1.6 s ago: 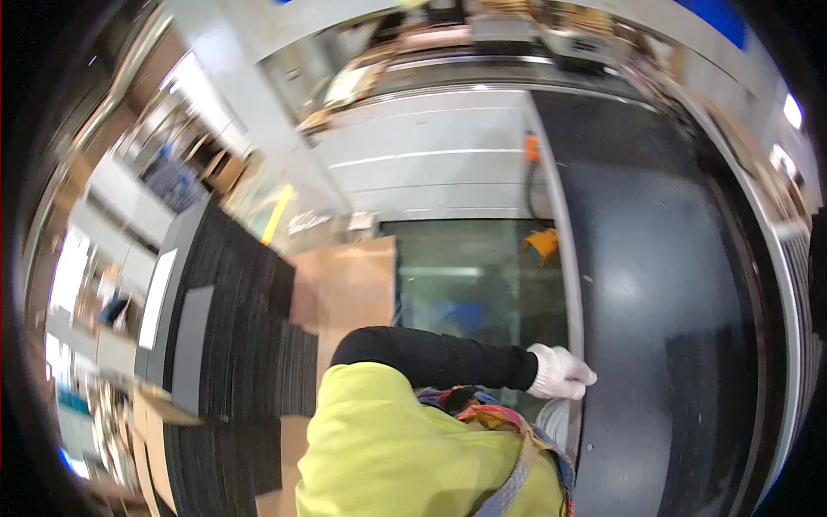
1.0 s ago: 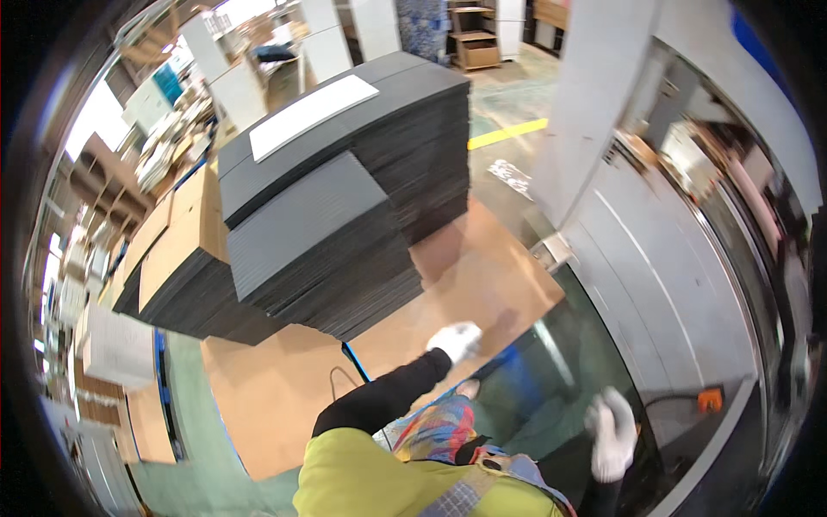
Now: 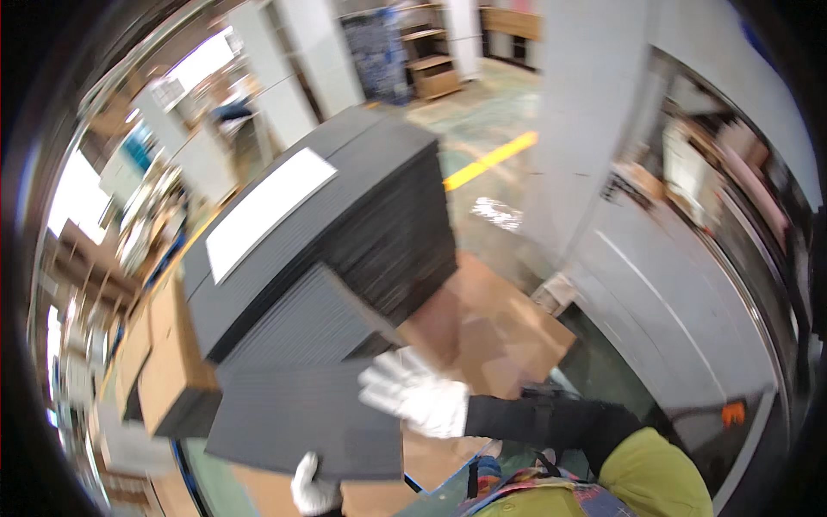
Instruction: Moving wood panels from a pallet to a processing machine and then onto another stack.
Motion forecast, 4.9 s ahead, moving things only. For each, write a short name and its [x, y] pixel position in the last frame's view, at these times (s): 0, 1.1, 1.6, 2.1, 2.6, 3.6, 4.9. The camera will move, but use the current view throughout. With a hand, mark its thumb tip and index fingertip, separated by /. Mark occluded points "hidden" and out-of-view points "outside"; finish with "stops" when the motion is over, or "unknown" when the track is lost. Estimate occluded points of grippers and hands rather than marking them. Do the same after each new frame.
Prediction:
dark grey and tan wood panel: [308, 416] [764, 463] hidden hidden hidden hidden hidden
left hand: [308, 455]/[314, 441] [752, 435]/[754, 432] unknown

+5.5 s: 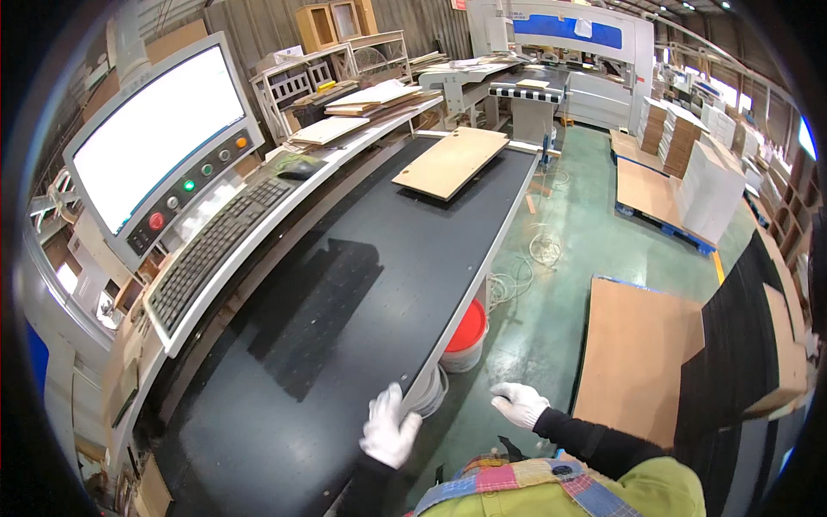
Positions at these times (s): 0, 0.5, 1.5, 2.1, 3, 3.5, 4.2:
left hand: [414, 419]/[390, 389] [418, 199]/[406, 208] [480, 171]/[470, 164] [598, 163]/[597, 170] [606, 118]/[607, 123] [583, 99]/[582, 102] [565, 79]/[561, 79]
right hand: [491, 400]/[490, 390] [500, 207]/[503, 204] [521, 179]/[512, 182] [604, 168]/[602, 175] [652, 200]/[655, 202] [605, 114]/[605, 117] [592, 87]/[592, 89]

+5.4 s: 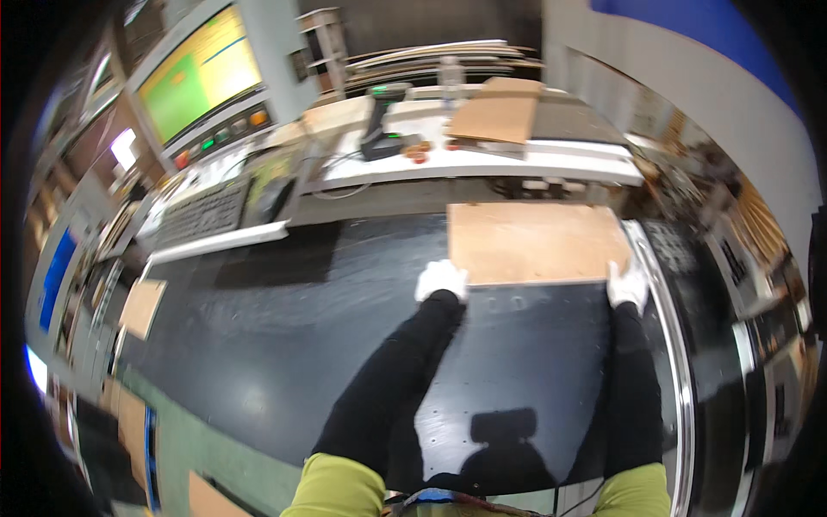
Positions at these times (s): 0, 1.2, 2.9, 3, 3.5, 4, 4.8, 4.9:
tan wood panel with drilled hinge holes: [536, 243] [195, 360] hidden hidden hidden hidden [185, 335] [185, 335]
white and tan wood panel: hidden hidden hidden hidden hidden hidden [490, 488] [511, 444]
left hand: [464, 272]/[451, 274] [190, 396]/[177, 393] outside outside outside outside [376, 510]/[409, 488] [400, 468]/[425, 446]
right hand: [615, 266]/[638, 257] [238, 387]/[251, 378] unknown

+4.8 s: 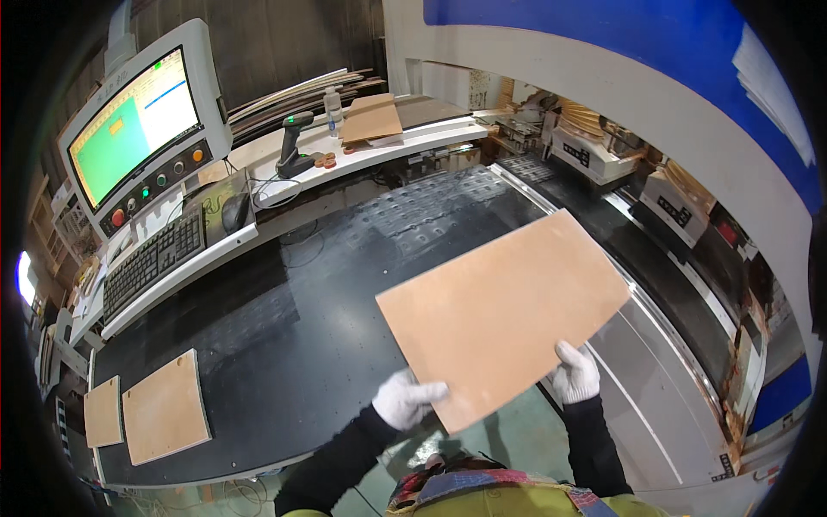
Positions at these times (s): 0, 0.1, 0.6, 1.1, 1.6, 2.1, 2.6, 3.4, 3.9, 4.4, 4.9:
white and tan wood panel: [504, 314] [494, 284] [494, 191] [502, 175] [503, 171] [500, 172] [499, 170] [500, 169] [496, 174] [496, 174] hidden
left hand: [447, 386]/[453, 363] [437, 345]/[440, 331] [458, 226]/[453, 229] [469, 196]/[462, 202] [475, 203]/[461, 200] [477, 209]/[466, 202] [475, 204]/[467, 200] [479, 210]/[469, 203] [416, 356]/[393, 335] [357, 512]/[339, 512] outside
right hand: [564, 343]/[564, 321] [548, 308]/[548, 289] [518, 200]/[516, 196] [519, 182]/[516, 181] [520, 184]/[523, 195] [503, 192]/[507, 201] [503, 189]/[507, 204] [489, 217]/[492, 213] [483, 224]/[481, 220] [312, 344]/[308, 331] [202, 373]/[217, 343]

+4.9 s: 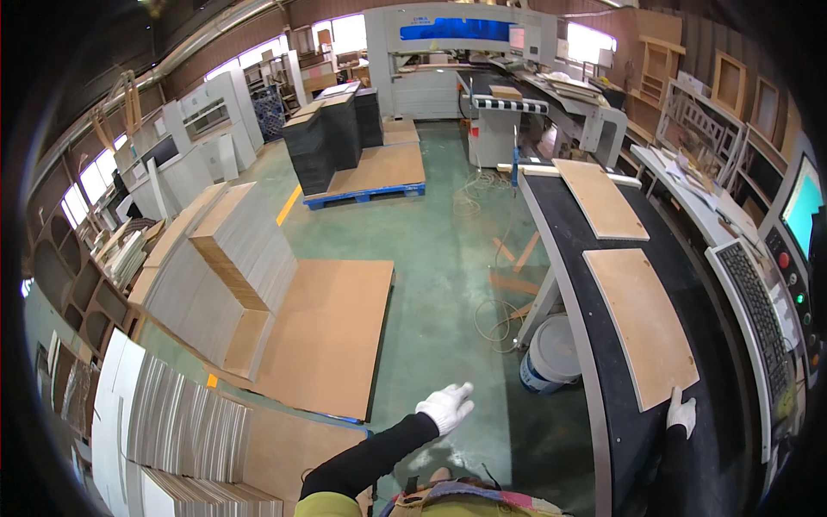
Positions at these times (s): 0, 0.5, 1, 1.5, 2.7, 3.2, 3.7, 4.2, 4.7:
tan wood panel with drilled hinge holes: [643, 323] [643, 312] [634, 302] [612, 309] [605, 210] [601, 207] stops
left hand: [471, 405]/[469, 386] [589, 276]/[589, 250] [588, 277]/[585, 255] [551, 277]/[554, 281] [580, 188]/[574, 200] [576, 184]/[561, 194] [565, 172]/[554, 173] [560, 166]/[555, 162] [561, 170]/[553, 160]
right hand: [679, 387]/[694, 401] [684, 387]/[691, 399] [677, 381]/[684, 399] [669, 385]/[675, 389] [648, 253]/[648, 270] [640, 239]/[644, 260] [631, 243]/[627, 253] [594, 239]/[614, 244] [598, 248]/[618, 242]

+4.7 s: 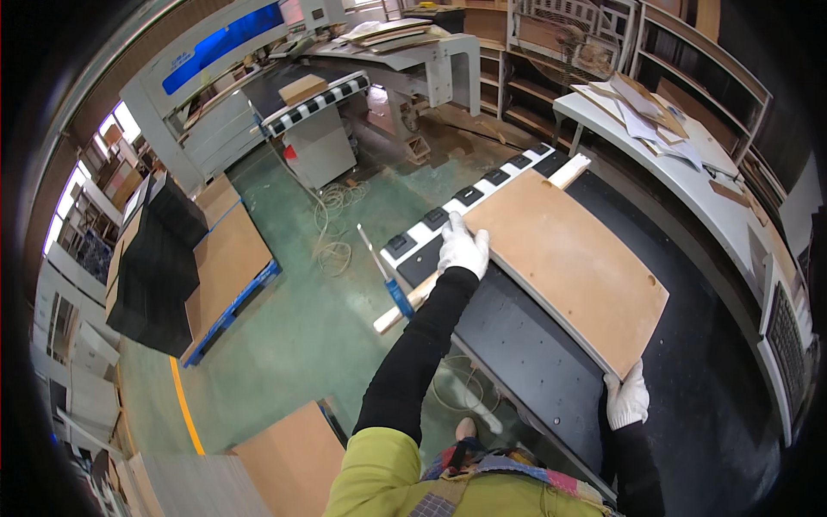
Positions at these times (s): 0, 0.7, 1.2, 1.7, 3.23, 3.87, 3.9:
left hand: [483, 238]/[454, 217] [394, 510]/[391, 514] [336, 489]/[337, 492] [285, 418]/[288, 424] [226, 226]/[230, 232] [229, 197]/[230, 203] [229, 195]/[230, 202]
right hand: [612, 380]/[637, 354] [507, 494]/[515, 473] [346, 440]/[354, 422] [276, 347]/[288, 338] [216, 162]/[219, 162] [237, 112]/[242, 108] [239, 112]/[244, 106]

